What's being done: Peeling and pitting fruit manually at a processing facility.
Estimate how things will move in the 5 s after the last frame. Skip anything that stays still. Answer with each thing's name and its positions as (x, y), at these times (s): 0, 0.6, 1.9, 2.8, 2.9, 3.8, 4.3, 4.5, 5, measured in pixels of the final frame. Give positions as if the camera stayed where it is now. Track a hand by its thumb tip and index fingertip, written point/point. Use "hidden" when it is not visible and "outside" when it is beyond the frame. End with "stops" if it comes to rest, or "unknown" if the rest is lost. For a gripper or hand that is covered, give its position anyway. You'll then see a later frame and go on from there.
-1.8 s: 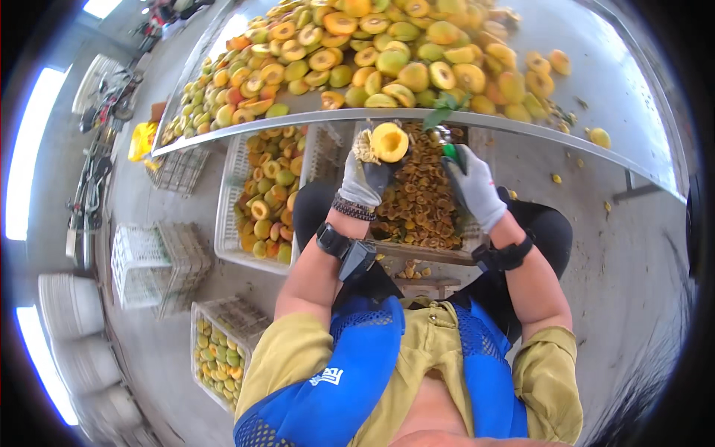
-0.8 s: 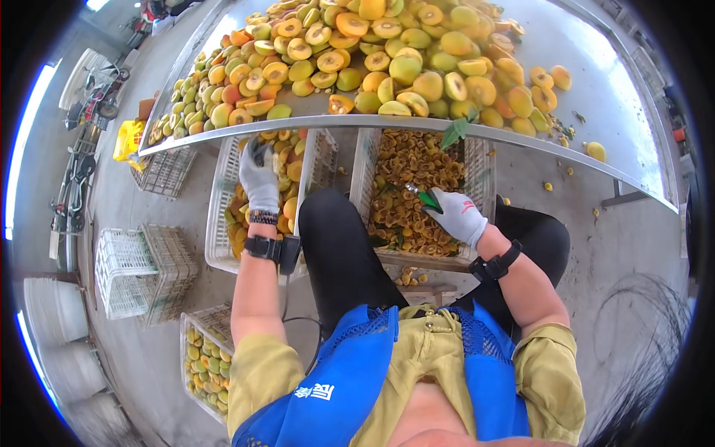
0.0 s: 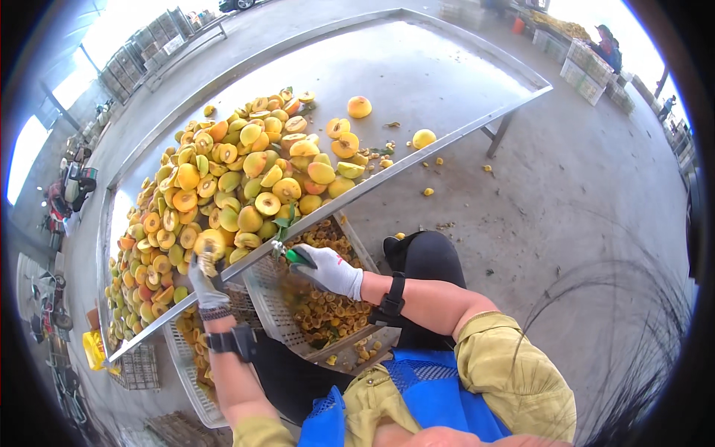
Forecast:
green-handled pitting knife: (292, 254) (310, 232) (306, 274) (305, 274) (306, 273) (300, 277) (298, 280) stops
yellow-green peach half: (209, 245) (282, 257) (286, 268) (287, 266) (288, 267) (290, 265) (291, 267) (294, 273) (270, 276)
left hand: (208, 250)/(208, 243) (301, 273)/(286, 257) (277, 279)/(279, 265) (276, 270)/(282, 262) (281, 269)/(283, 262) (292, 269)/(285, 261) (289, 272)/(283, 264) (292, 276)/(287, 269) (250, 277)/(269, 267)
right hand: (299, 274)/(298, 258) (314, 249)/(314, 239) (313, 288)/(313, 277) (315, 288)/(316, 272) (317, 287)/(318, 271) (302, 285)/(309, 295) (302, 289)/(309, 298) (307, 294)/(314, 302) (360, 318)/(362, 309)

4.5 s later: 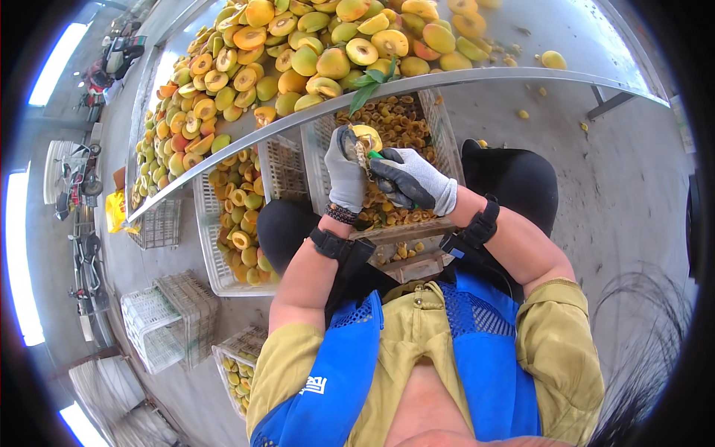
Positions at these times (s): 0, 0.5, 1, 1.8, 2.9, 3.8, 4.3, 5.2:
green-handled pitting knife: (373, 155) (371, 152) (368, 148) (378, 150) (368, 97) (381, 137) (379, 150) (377, 146)
yellow-green peach half: (364, 140) (334, 137) (318, 137) hidden hidden hidden hidden hidden
yellow peach half with leaf: (309, 103) (309, 103) (309, 103) (309, 103) (341, 103) (359, 135) (358, 145) (359, 132)
left hand: (361, 142)/(357, 133) (310, 133)/(335, 127) (301, 144)/(308, 133) (243, 133)/(237, 121) (331, 102)/(335, 89) (336, 133)/(354, 122) (336, 132)/(357, 125) (365, 138)/(357, 127)
right hand: (376, 166)/(380, 179) (415, 211)/(419, 203) (382, 160)/(375, 166) (382, 166)/(390, 167) (372, 118)/(377, 100) (389, 157)/(394, 141) (391, 170)/(390, 151) (379, 165)/(385, 163)

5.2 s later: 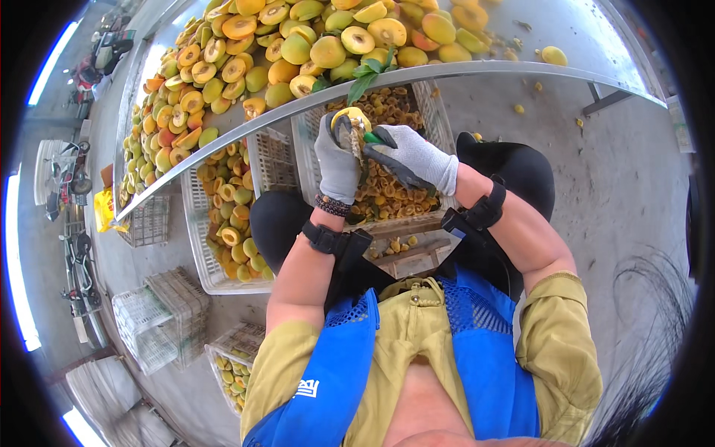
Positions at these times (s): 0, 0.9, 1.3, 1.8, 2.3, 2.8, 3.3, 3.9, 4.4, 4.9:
green-handled pitting knife: (370, 137) (388, 173) (388, 98) (420, 160) (416, 173) (393, 173) (379, 134) (372, 125) (374, 138) (371, 145)
yellow peach half with leaf: (352, 123) (327, 129) (348, 125) (286, 128) hidden hidden hidden hidden hidden hidden
yellow peach half: (279, 95) (279, 95) (279, 95) (279, 95) (279, 95) (288, 88) (236, 89) (340, 131) (347, 143) (352, 146)
left hand: (358, 128)/(350, 118) (298, 136)/(316, 117) (338, 126)/(354, 115) (270, 128)/(285, 120) (240, 250)/(231, 253) (311, 94)/(293, 88) (250, 85)/(246, 75) (322, 128)/(343, 117) (326, 126)/(351, 126) (324, 133)/(347, 130)
right hand: (372, 156)/(378, 155) (400, 185)/(405, 175) (385, 123)/(390, 107) (431, 168)/(431, 155) (427, 184)/(427, 173) (405, 182)/(407, 176) (388, 150)/(381, 127) (383, 143)/(382, 125) (385, 155)/(386, 139) (381, 162)/(381, 145)

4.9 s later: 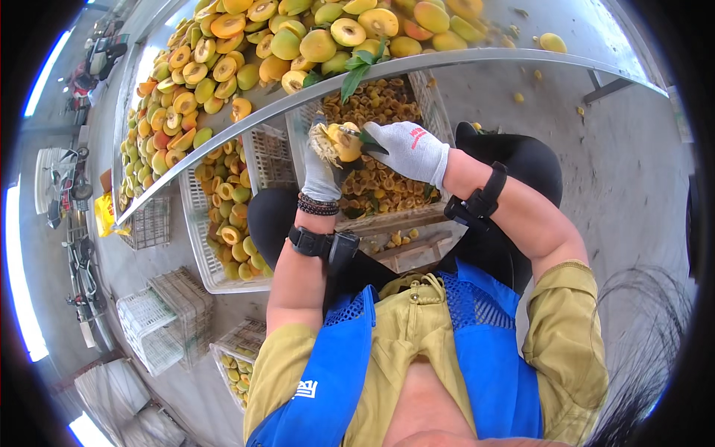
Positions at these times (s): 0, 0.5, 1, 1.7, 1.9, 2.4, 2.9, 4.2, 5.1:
green-handled pitting knife: (366, 139) (367, 139) (372, 135) (368, 139) (361, 141) (389, 169) (405, 156) (365, 95) (365, 124)
yellow peach half: (345, 141) (347, 135) (356, 132) (355, 127) (352, 125) (308, 127) (215, 197) hidden hidden
yellow peach half: (294, 82) (294, 82) (294, 82) (294, 82) (294, 82) (294, 82) (294, 82) (290, 86) (337, 122)
left hand: (319, 128)/(342, 124) (319, 125)/(349, 123) (351, 124)/(352, 117) (353, 127)/(350, 121) (343, 123)/(346, 119) (287, 125)/(317, 110) (210, 194)/(212, 186) (285, 88)/(303, 76) (317, 115)/(336, 107)
right hand: (377, 155)/(376, 138) (374, 157)/(378, 142) (372, 152)/(379, 145) (363, 158)/(370, 151) (358, 157)/(367, 166) (408, 178)/(405, 172) (413, 167)/(415, 156) (374, 108)/(373, 102) (369, 144)/(373, 124)

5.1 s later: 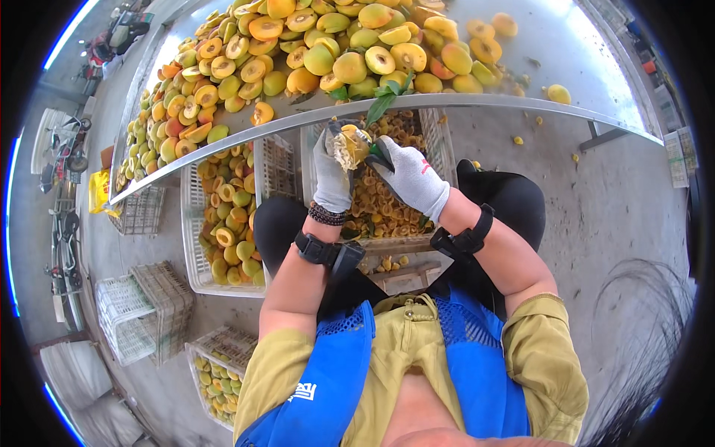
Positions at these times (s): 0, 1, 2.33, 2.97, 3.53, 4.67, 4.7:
green-handled pitting knife: (375, 150) (369, 160) (369, 158) (373, 150) (368, 155) (358, 129) (358, 130)
yellow peach half: (353, 143) (354, 151) (356, 144) (360, 131) (356, 136) (326, 133) (327, 133)
left hand: (331, 134)/(350, 129) (335, 136)/(354, 139) (338, 133)/(355, 135) (356, 135)/(355, 129) (338, 133)/(350, 129) (331, 138)/(336, 115) (330, 140)/(337, 116)
right hand: (377, 169)/(382, 151) (374, 179)/(379, 162) (373, 179)/(378, 163) (369, 166)/(375, 165) (370, 168)/(371, 176) (360, 152)/(363, 132) (360, 152)/(363, 132)

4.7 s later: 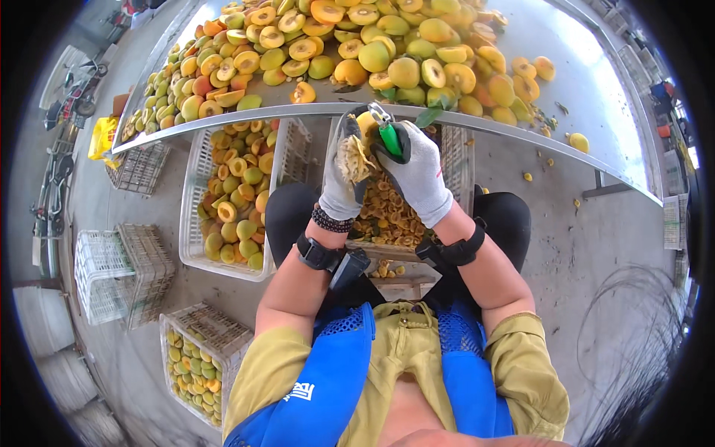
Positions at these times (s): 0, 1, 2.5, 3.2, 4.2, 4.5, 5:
green-handled pitting knife: (387, 133) (426, 219) (410, 119) (393, 141) (410, 142) (406, 153) (399, 160)
orange-yellow peach half: (350, 73) (350, 73) (361, 100) (385, 153) (373, 142) (375, 143) (379, 154)
left hand: (357, 136)/(368, 115) (230, 184)/(225, 186) (334, 92)/(359, 94) (370, 147)/(382, 143) (384, 166)/(380, 148) (345, 141)/(370, 133) (350, 145)/(374, 142)
right hand: (384, 155)/(392, 137) (440, 227)/(440, 221) (399, 143)/(411, 123) (386, 168)/(397, 156) (405, 160)/(415, 138) (411, 172)/(417, 156) (402, 182)/(409, 165)

